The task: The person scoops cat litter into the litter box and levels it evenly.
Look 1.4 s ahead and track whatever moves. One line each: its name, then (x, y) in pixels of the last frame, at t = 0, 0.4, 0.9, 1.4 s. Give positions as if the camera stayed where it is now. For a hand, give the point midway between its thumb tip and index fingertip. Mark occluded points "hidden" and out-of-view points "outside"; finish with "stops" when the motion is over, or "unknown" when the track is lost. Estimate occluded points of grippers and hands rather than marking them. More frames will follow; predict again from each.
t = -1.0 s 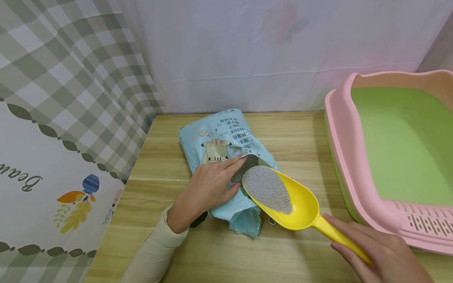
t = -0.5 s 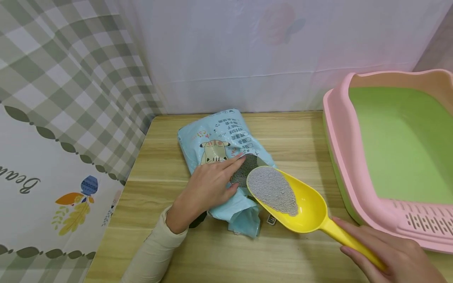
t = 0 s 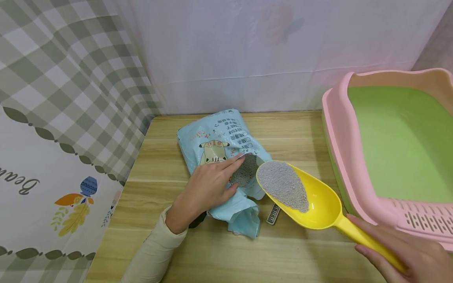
yellow plastic litter scoop: (321, 206) (329, 202) (337, 197) (348, 190)
right hand: (356, 238) (367, 231) (374, 223) (385, 219)

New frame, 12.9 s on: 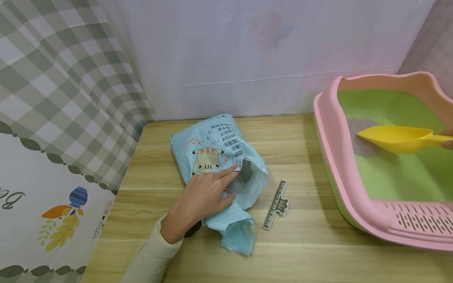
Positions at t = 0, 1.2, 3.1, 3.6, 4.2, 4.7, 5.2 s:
yellow plastic litter scoop: hidden hidden hidden hidden (327, 179) (286, 184) (271, 188)
left hand: (234, 185) (234, 185) (231, 177) stops

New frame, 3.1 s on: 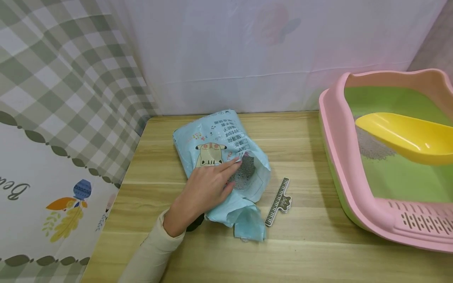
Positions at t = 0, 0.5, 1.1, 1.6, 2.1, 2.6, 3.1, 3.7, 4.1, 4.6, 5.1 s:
yellow plastic litter scoop: hidden hidden (331, 177) (290, 182) (274, 185) (276, 191) (273, 190) (265, 183) (260, 181) (255, 175) (256, 176)

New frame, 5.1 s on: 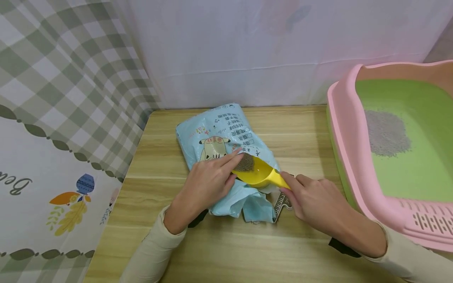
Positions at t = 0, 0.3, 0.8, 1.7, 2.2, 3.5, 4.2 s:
yellow plastic litter scoop: (262, 173) (265, 176) (271, 181) (286, 187) (289, 190) (301, 201) (317, 203)
right hand: (279, 184) (285, 188) (295, 199) (316, 209) (318, 214) (336, 228) (361, 232)

